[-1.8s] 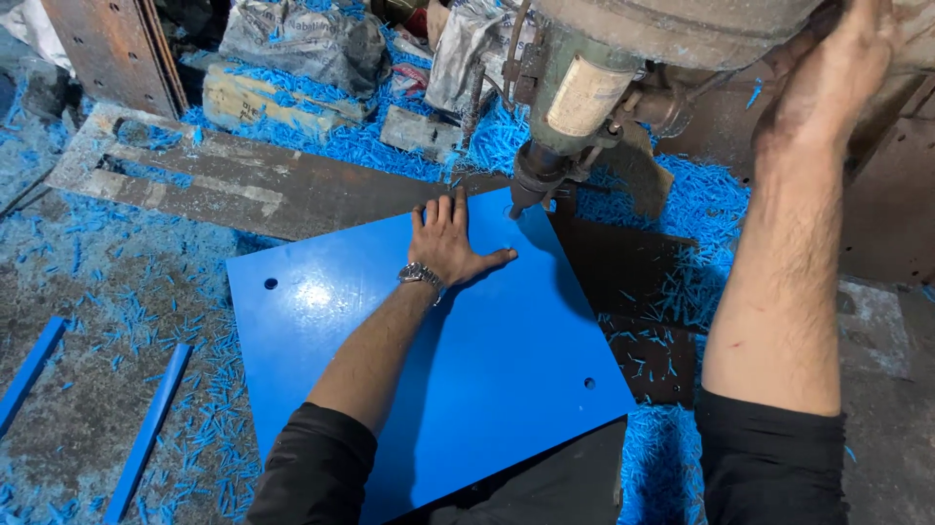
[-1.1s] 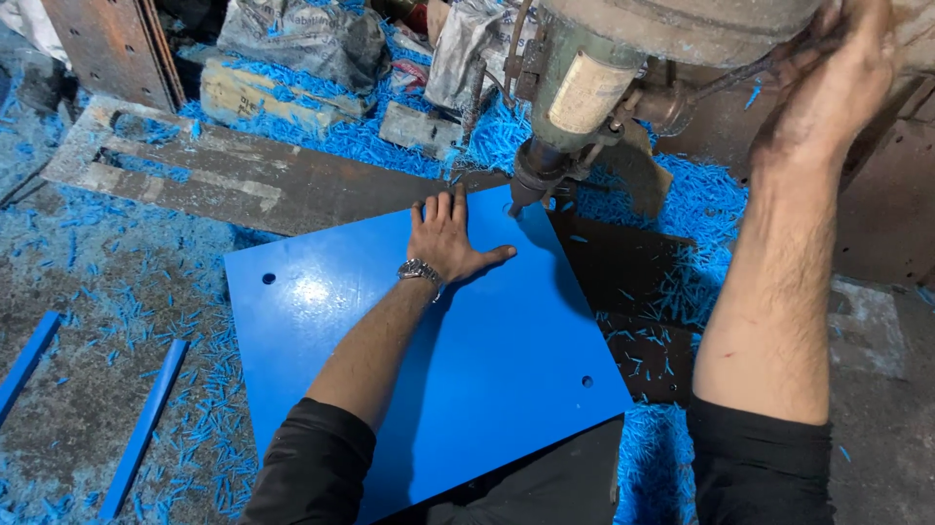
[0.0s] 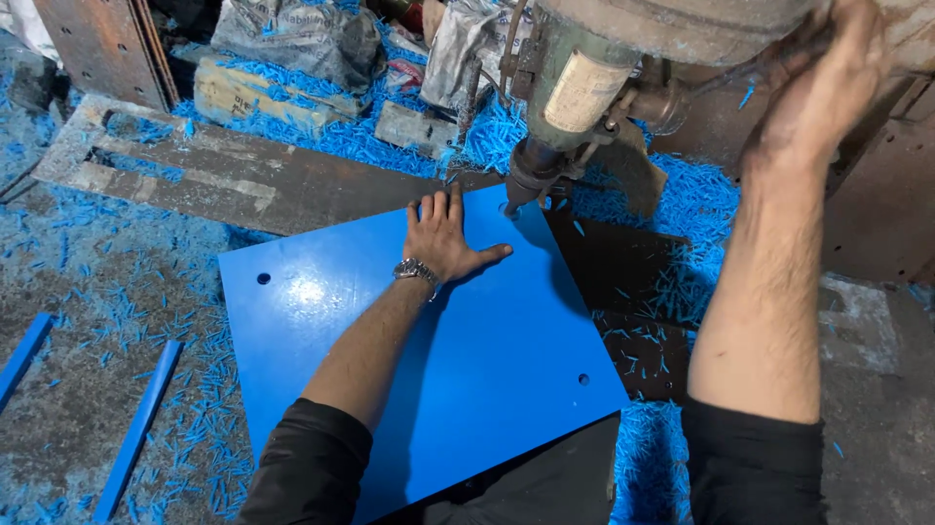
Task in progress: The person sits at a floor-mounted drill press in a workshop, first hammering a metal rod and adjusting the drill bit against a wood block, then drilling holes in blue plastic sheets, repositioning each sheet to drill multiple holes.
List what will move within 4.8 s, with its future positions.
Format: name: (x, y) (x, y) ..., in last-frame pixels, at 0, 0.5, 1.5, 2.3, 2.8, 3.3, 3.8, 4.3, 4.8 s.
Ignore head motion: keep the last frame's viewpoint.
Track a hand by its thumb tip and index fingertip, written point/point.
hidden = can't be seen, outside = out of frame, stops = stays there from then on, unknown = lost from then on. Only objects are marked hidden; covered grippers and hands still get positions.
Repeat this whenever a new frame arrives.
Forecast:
right hand: (862, 8)/(822, 42) (848, 28)/(815, 58) (841, 29)/(797, 81) (839, 39)/(793, 84) (838, 47)/(800, 53) (829, 69)/(779, 104) (830, 74)/(782, 117) (823, 92)/(773, 128) (816, 100)/(760, 134)

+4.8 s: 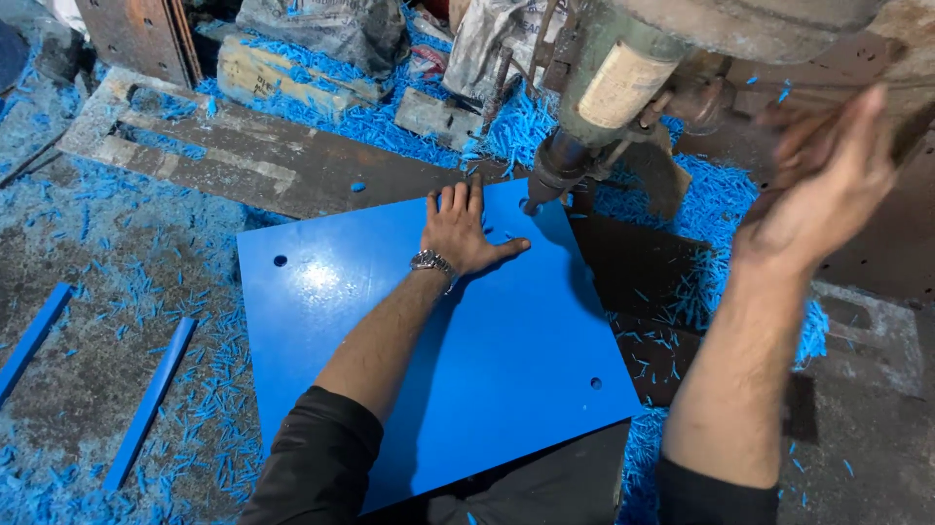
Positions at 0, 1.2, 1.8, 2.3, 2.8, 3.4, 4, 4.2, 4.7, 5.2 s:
drill press spoked feed handle: (713, 104) (721, 109) (713, 98) (711, 100) (714, 101) (718, 95) (714, 100) (718, 99) (722, 108) (731, 93)
left hand: (526, 251)/(472, 173) (527, 250)/(474, 174) (524, 249)/(471, 173) (524, 248)/(471, 172) (525, 247)/(472, 169) (527, 246)/(473, 170) (528, 249)/(475, 173) (529, 248)/(476, 171) (534, 251)/(480, 174) (537, 309)/(506, 245)
right hand: (874, 113)/(807, 147) (855, 146)/(787, 175) (813, 158)/(786, 185) (789, 166)/(782, 201) (778, 174)/(774, 206) (768, 187)/(772, 208) (782, 193)/(777, 212) (873, 104)/(890, 74) (715, 209)/(655, 239) (587, 406)/(624, 406)

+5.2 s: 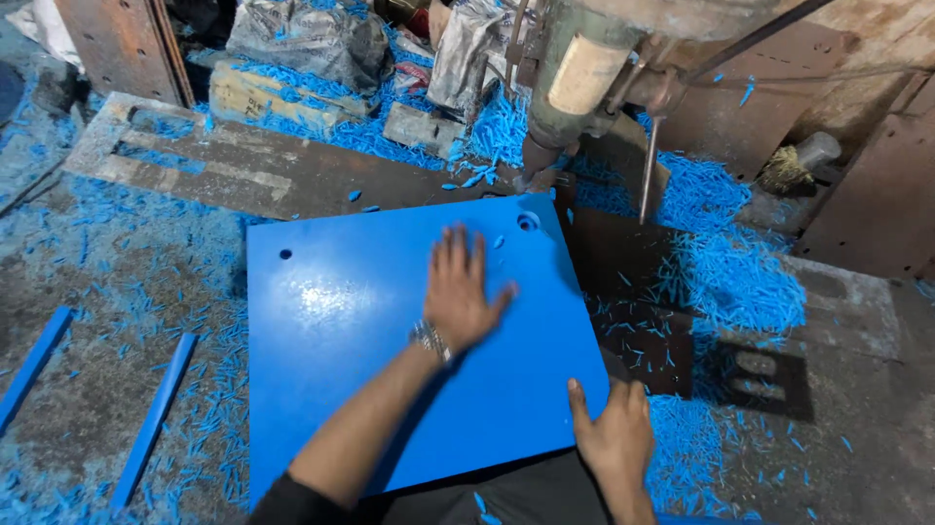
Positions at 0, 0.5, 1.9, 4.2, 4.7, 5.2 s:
blue plastic sheet: (424, 347) (404, 368) (378, 412) (460, 361) (453, 367) (452, 363)
drill press spoked feed handle: (666, 92) (666, 92) (666, 92) (672, 96) (657, 101) (657, 109)
left hand: (518, 299)/(485, 242) (344, 517)/(393, 412) (243, 420)/(230, 411) (496, 235)/(451, 182) (485, 235)/(451, 179) (498, 246)/(450, 181)
right hand: (571, 386)/(606, 384) (525, 471)/(570, 462) outside (867, 84)/(890, 57) (656, 262)/(664, 233) (614, 236)/(608, 226)

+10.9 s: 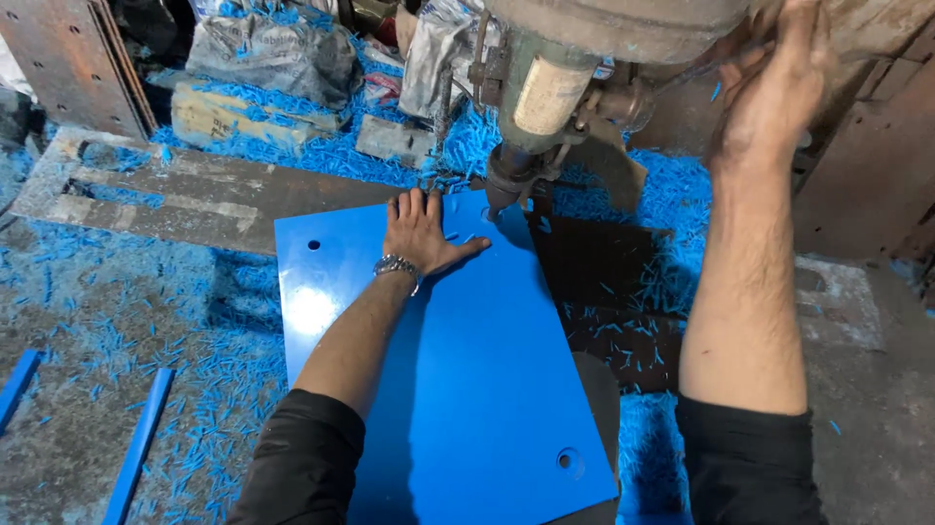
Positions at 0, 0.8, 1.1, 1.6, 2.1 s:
right hand: outside/(769, 44) (811, 16)/(762, 54) (812, 26)/(759, 53) (813, 36)/(761, 77) (803, 52)/(747, 99)

